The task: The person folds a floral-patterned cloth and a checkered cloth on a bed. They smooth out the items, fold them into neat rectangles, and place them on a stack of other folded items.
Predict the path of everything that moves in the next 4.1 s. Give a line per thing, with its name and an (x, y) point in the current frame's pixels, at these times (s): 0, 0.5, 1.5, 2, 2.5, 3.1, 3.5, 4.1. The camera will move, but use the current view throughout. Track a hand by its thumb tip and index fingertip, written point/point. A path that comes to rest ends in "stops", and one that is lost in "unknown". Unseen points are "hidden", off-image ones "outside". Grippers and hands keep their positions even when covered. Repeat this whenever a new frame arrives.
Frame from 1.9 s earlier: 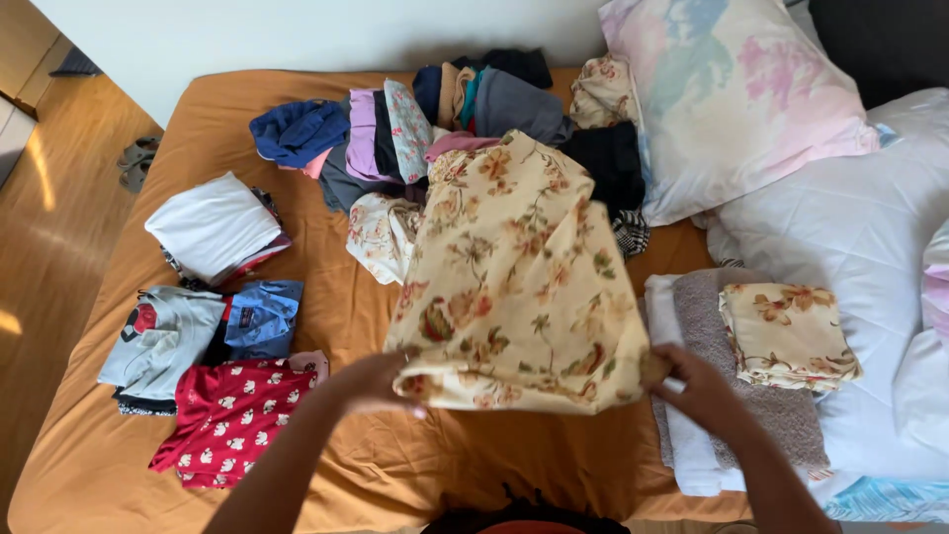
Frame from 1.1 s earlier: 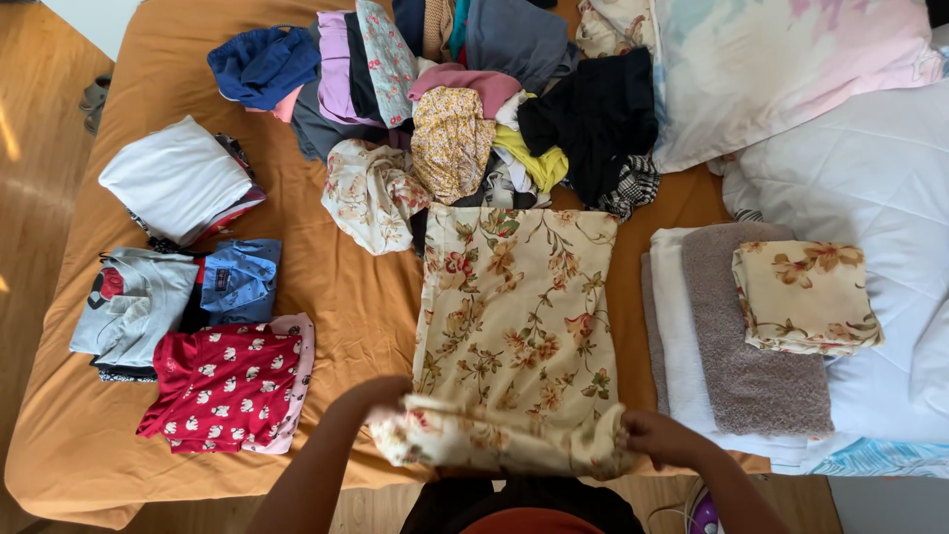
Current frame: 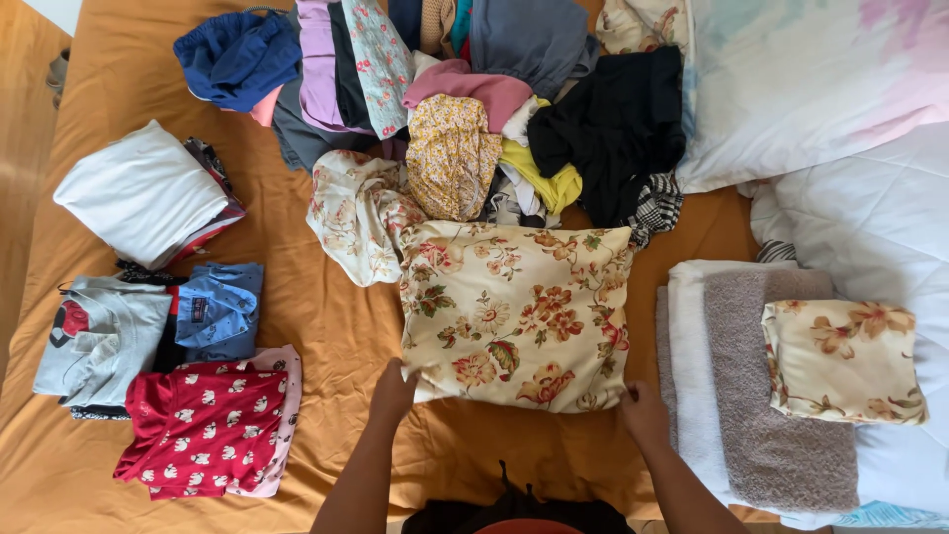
cream floral cloth: (515, 314) (552, 321) (479, 322) (492, 342) (508, 373) (479, 314) (487, 315) (484, 303)
left hand: (416, 375)/(404, 365) (349, 275)/(360, 260) (148, 222)/(164, 220) (180, 258)/(170, 253) (204, 298)/(206, 285) (389, 358)/(353, 346) (396, 377)/(362, 363) (380, 345)/(374, 348)
right hand: (620, 391)/(627, 390) (762, 317)/(754, 319) (787, 319)/(818, 307) (804, 343)/(817, 332) (799, 327)/(790, 311) (608, 378)/(620, 366) (568, 384)/(585, 376) (568, 326)/(575, 318)

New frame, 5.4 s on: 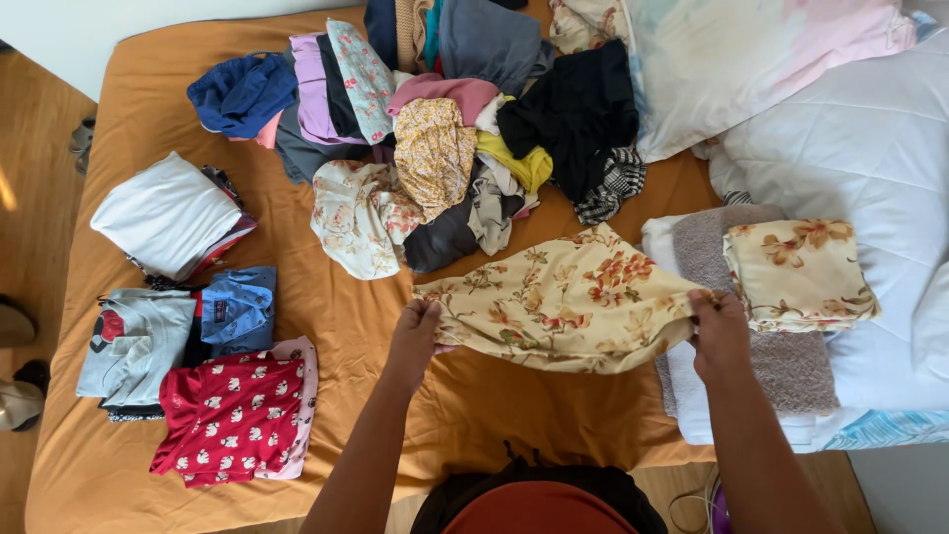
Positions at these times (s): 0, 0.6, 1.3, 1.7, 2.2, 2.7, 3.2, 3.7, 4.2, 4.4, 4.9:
cream floral cloth: (560, 304) (546, 311) (539, 328) (538, 327) (532, 326) (534, 336) (539, 324) (571, 284) (580, 293) (575, 286) (572, 220)
left hand: (435, 303)/(437, 310) (452, 383)/(445, 390) (452, 416)/(437, 411) (465, 390)/(457, 385) (419, 345)/(416, 362) (439, 395)/(433, 398) (416, 318)/(421, 333) (376, 281)/(393, 297) (407, 305)/(414, 299) (381, 286)/(389, 293) (354, 201)/(349, 202)
right hand: (693, 291)/(702, 294) (640, 324)/(649, 324) (641, 395)/(653, 397) (652, 405)/(657, 412) (648, 399)/(656, 401) (648, 424)/(658, 408) (687, 356)/(693, 342) (782, 287)/(786, 282) (762, 304)/(768, 257) (773, 298)/(777, 272) (809, 184)/(818, 179)

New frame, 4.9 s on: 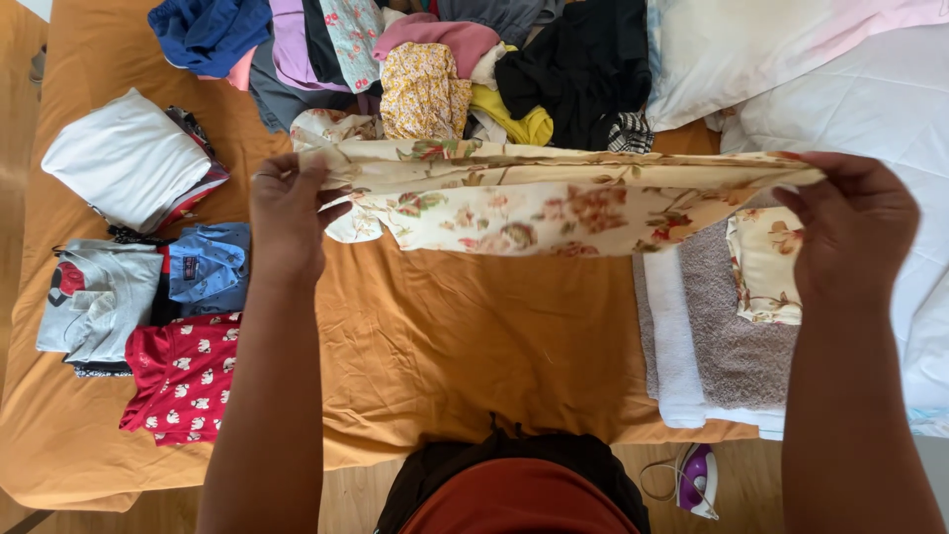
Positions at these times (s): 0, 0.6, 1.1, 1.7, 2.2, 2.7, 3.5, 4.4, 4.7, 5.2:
cream floral cloth: (552, 193) (529, 303) (521, 314) (521, 324) (513, 327) (512, 320) (528, 285) (581, 170) (509, 280) (507, 324)
left hand: (312, 160)/(307, 160) (414, 382)/(406, 370) (415, 395)/(409, 393) (416, 406)/(411, 402) (419, 419)/(410, 421) (414, 424)/(401, 421) (455, 325)/(473, 264) (330, 192)/(327, 150) (428, 391)/(435, 367) (421, 372)/(425, 370)
right hand: (804, 169)/(813, 164) (661, 402)/(653, 396) (639, 410)/(637, 408) (474, 281)/(469, 257) (465, 258)/(451, 242) (468, 247)/(465, 217) (513, 370)/(497, 353) (800, 182)/(802, 166) (664, 350)/(650, 336) (630, 362)/(624, 354)

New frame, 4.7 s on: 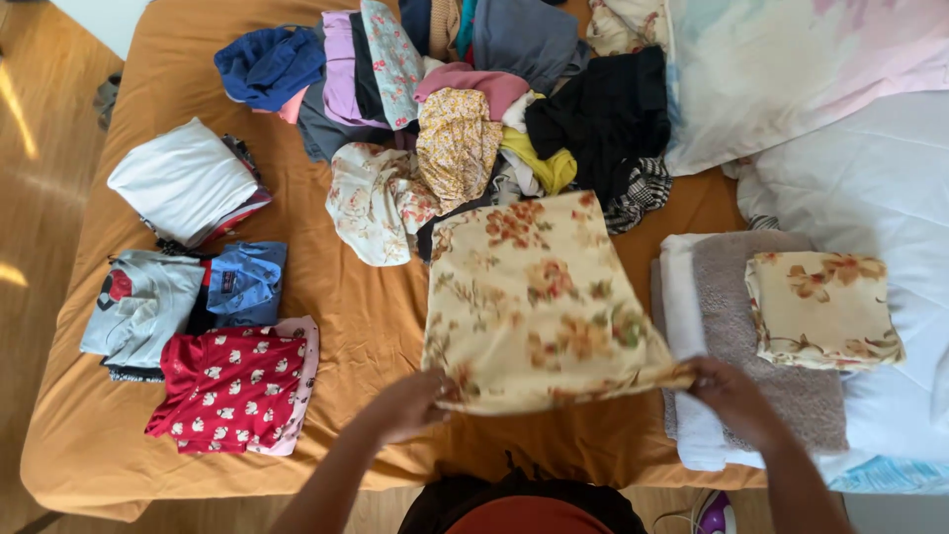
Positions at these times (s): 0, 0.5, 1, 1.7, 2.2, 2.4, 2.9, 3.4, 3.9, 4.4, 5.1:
cream floral cloth: (534, 309) (529, 352) (525, 334) (524, 336) (525, 340) (528, 350) (524, 367) (472, 348) (408, 430) (321, 366) (402, 368)
left hand: (449, 412)/(457, 390) (442, 394)/(446, 393) (431, 308)/(434, 306) (480, 345)/(474, 305) (446, 382)/(430, 385) (443, 400)/(439, 401) (431, 420)/(421, 425) (467, 435)/(432, 352) (366, 387)/(392, 389) (208, 352)/(235, 336) (297, 369)/(325, 362)
right hand: (688, 389)/(674, 373) (653, 399)/(647, 391) (611, 296)/(612, 294) (558, 314)/(560, 283) (599, 361)/(622, 348) (617, 377)/(618, 379) (620, 405)/(616, 397) (533, 358)/(530, 348) (492, 336)/(488, 321) (391, 296)/(402, 284) (464, 318)/(464, 305)

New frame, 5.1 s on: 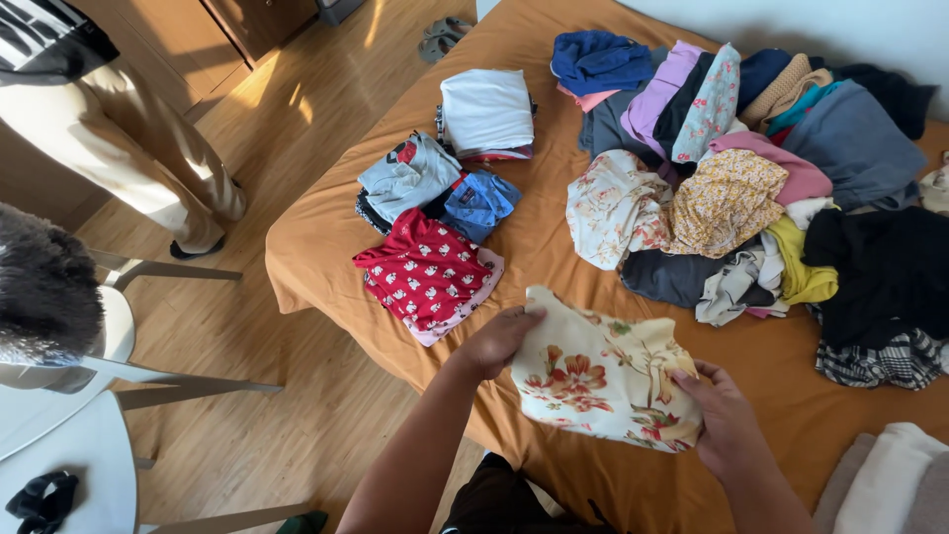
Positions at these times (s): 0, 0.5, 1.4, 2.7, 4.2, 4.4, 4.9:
cream floral cloth: (605, 374) (640, 387) (623, 444) (637, 433) (651, 479) (667, 491) outside
left hand: (537, 313)/(549, 323) (568, 330)/(559, 295) (552, 475)/(565, 453) (586, 400)/(580, 395) (614, 431)/(607, 415) (633, 422)/(621, 421) (703, 464)/(699, 429)
right hand: (686, 376)/(685, 365) (742, 398)/(735, 382) outside/(664, 514) (677, 470)/(681, 465) (706, 497)/(685, 500) (720, 516)/(707, 510) outside

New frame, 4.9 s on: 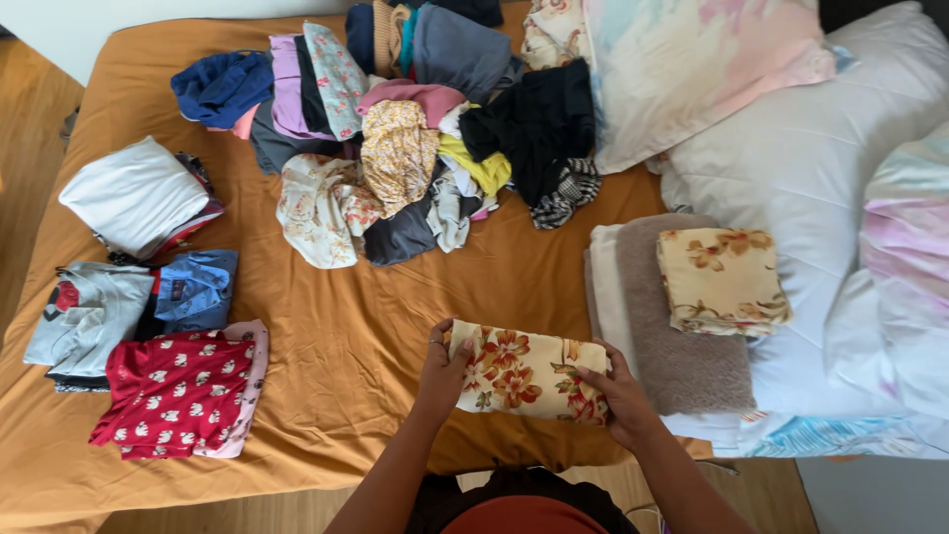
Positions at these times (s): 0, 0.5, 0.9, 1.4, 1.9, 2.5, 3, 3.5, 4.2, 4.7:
cream floral cloth: (528, 372) (590, 371) (582, 334) (582, 387) (532, 359) (480, 364) (486, 290) (478, 359) (454, 344) (438, 325)
left hand: (467, 343)/(455, 321) (534, 350)/(536, 325) (569, 360)/(587, 340) (538, 379)/(527, 353) (472, 340)/(469, 328) (437, 314)/(439, 304) (404, 323)/(410, 305) (395, 393)/(399, 384) (412, 389)/(417, 383) (416, 323)/(413, 319)
right hand: (583, 372)/(592, 340) (646, 379)/(653, 365) (608, 388)/(621, 332) (609, 340)/(605, 323) (574, 349)/(573, 337) (576, 331)/(549, 333) (559, 337)/(572, 334) (551, 386)/(571, 390) (474, 360)/(481, 338) (465, 348)/(472, 336)

